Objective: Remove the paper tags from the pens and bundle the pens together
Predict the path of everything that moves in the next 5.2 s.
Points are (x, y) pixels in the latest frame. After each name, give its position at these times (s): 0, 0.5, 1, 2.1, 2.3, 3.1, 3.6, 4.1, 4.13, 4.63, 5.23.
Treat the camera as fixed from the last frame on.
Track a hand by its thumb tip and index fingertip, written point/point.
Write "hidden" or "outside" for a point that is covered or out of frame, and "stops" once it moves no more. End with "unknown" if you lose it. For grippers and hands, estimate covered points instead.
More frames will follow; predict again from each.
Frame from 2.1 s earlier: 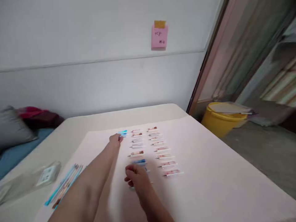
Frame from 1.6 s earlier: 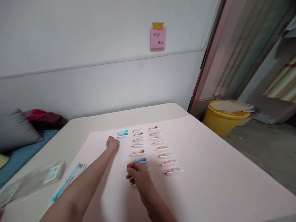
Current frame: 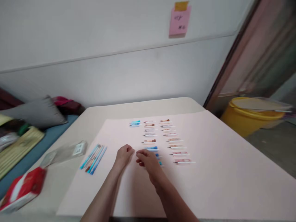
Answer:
blue pen: (99, 160) (100, 156) (118, 157) (125, 163) (125, 164) (124, 166) (125, 165) (123, 164) (122, 164) (123, 164) (127, 159)
left hand: (133, 150)/(132, 151) (101, 160)/(101, 160) (120, 155)/(119, 158) (126, 157)/(126, 156) (126, 155)/(126, 158) (126, 157)/(125, 157) (124, 155)/(124, 155) (119, 154)/(117, 155) (118, 154)/(116, 155) (120, 156)/(118, 156) (116, 156)/(115, 155)
right hand: (138, 154)/(136, 155) (130, 163)/(129, 164) (126, 164)/(126, 165) (129, 167)/(130, 172) (130, 167)/(130, 173) (129, 169)/(129, 175) (129, 168)/(129, 173) (130, 169)/(129, 175) (130, 169)/(130, 175) (130, 162)/(132, 169) (137, 161)/(141, 167)

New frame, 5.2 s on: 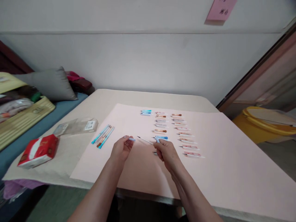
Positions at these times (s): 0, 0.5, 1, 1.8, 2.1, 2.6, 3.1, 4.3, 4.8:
blue pen: (144, 141) (144, 146) (149, 151) (148, 151) (149, 151) (148, 151) (146, 147) (147, 145) (140, 137)
left hand: (129, 137)/(128, 136) (142, 142)/(140, 141) (148, 148)/(146, 146) (148, 147)/(145, 145) (149, 148)/(145, 145) (148, 148)/(145, 143) (146, 143)/(144, 140) (140, 141)/(139, 140) (135, 134)/(134, 133)
right hand: (154, 144)/(158, 150) (148, 148)/(151, 152) (151, 145)/(148, 149) (148, 148)/(143, 149) (148, 149)/(142, 147) (147, 147)/(143, 147) (147, 148)/(144, 142) (153, 139)/(151, 142) (154, 138)/(153, 141)

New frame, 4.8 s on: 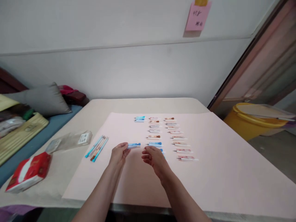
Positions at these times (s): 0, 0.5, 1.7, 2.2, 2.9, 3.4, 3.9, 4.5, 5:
blue pen: (134, 146) (138, 125) hidden (139, 124) stops
turquoise and white pen: (101, 150) (101, 150) (101, 150) (101, 150) (103, 145) (118, 147) (134, 154) stops
left hand: (128, 144)/(127, 142) (135, 124)/(133, 123) unknown
right hand: (146, 146)/(145, 149) (145, 148)/(144, 150) (143, 149)/(143, 150) (144, 147)/(143, 149) (139, 151)/(138, 154) (138, 153)/(137, 156) (136, 157)/(135, 161) (134, 160)/(134, 166) (134, 159)/(135, 165)

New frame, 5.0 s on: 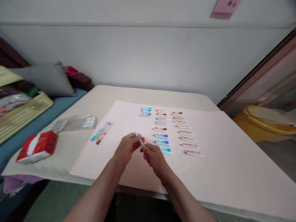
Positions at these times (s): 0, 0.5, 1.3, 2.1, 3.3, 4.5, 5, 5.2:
turquoise and white pen: (142, 143) (143, 141) (141, 143) (135, 141) (135, 141) (137, 140) stops
left hand: (141, 136)/(141, 136) (141, 137)/(142, 133) (137, 134)/(137, 134) (124, 129)/(123, 129) (119, 128)/(118, 128) (131, 133)/(130, 133) (130, 134)/(129, 134) (126, 133)/(125, 132)

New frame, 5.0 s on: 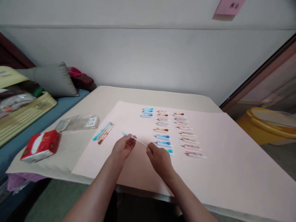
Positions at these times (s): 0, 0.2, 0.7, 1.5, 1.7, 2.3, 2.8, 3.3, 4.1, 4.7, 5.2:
turquoise and white pen: (139, 141) (140, 141) (140, 140) (143, 140) (144, 142) (144, 145) (151, 150) (150, 148) (147, 146) stops
left hand: (132, 135)/(131, 134) (128, 134)/(126, 133) (127, 133)/(127, 133) (141, 139)/(141, 138) (145, 142)/(144, 140) (141, 140)/(139, 140) (149, 145)/(148, 146) (148, 144)/(147, 145) (144, 142)/(143, 142) (147, 143)/(147, 142) (149, 144)/(148, 143)
right hand: (150, 148)/(149, 152) (150, 147)/(150, 153) (151, 147)/(152, 154) (153, 145)/(153, 152) (152, 146)/(153, 153) (150, 145)/(147, 150) (154, 140)/(151, 141) (157, 133)/(153, 140) (153, 138)/(152, 135) (147, 145)/(144, 143) (146, 144)/(144, 147)

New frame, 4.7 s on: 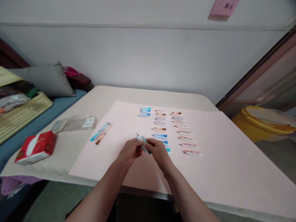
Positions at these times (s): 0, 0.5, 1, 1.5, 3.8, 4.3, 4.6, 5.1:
turquoise and white pen: (144, 145) (145, 146) (144, 145) (144, 146) hidden (145, 119) stops
right hand: (145, 144)/(142, 143) (144, 143)/(142, 147) (145, 144)/(140, 145) (146, 146)/(139, 145) (161, 134)/(159, 133) stops

